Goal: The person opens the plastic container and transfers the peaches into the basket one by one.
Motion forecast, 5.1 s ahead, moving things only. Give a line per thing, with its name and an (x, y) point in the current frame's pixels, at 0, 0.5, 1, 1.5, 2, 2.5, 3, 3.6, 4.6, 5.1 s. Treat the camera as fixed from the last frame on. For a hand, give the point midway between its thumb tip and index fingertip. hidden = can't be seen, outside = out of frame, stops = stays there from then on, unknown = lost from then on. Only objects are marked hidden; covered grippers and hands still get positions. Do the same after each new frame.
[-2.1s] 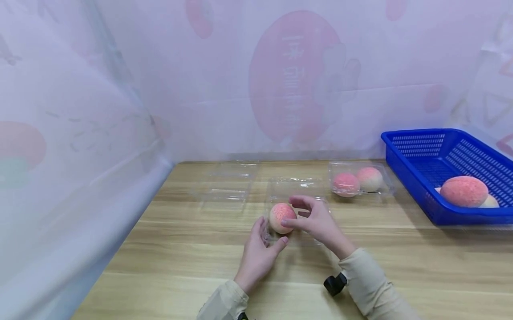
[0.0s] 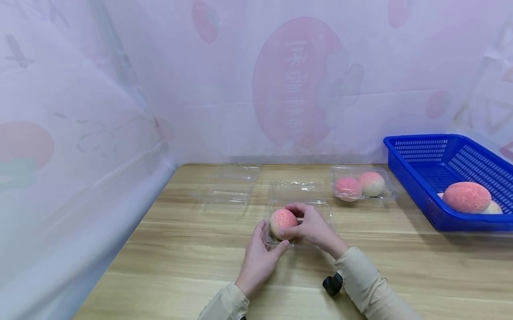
pink and cream peach: (283, 224) (283, 225) (283, 225) (283, 226) (283, 226) (284, 225) (284, 225) (288, 219) (311, 204) (339, 197)
right hand: (274, 220) (273, 221) (274, 221) (273, 221) (273, 222) (273, 222) (274, 221) (277, 217) (302, 203) (329, 197)

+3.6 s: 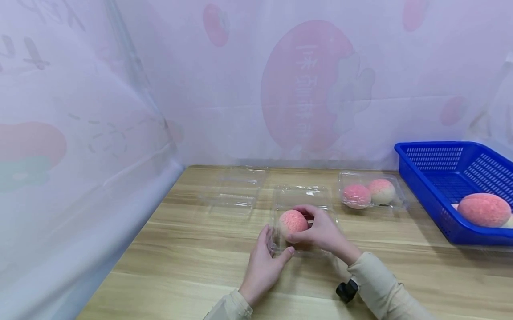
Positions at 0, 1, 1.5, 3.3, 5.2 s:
pink and cream peach: (293, 225) (317, 210) (346, 205) hidden hidden
right hand: (282, 222) (308, 209) (336, 203) unknown

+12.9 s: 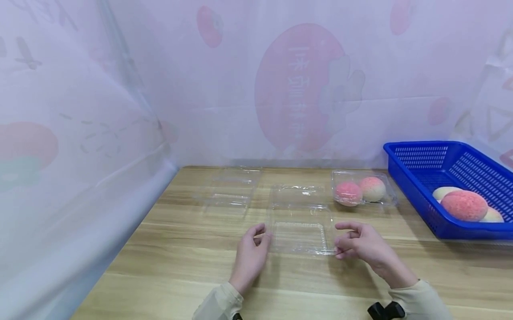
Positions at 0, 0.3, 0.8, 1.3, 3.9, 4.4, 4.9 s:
clear plastic clamshell container: (301, 222) (300, 223) (300, 222) (296, 196) (284, 190) stops
left hand: (261, 228) (261, 228) (261, 226) (257, 204) (327, 200) stops
right hand: (327, 233) (327, 235) (327, 232) (320, 210) unknown

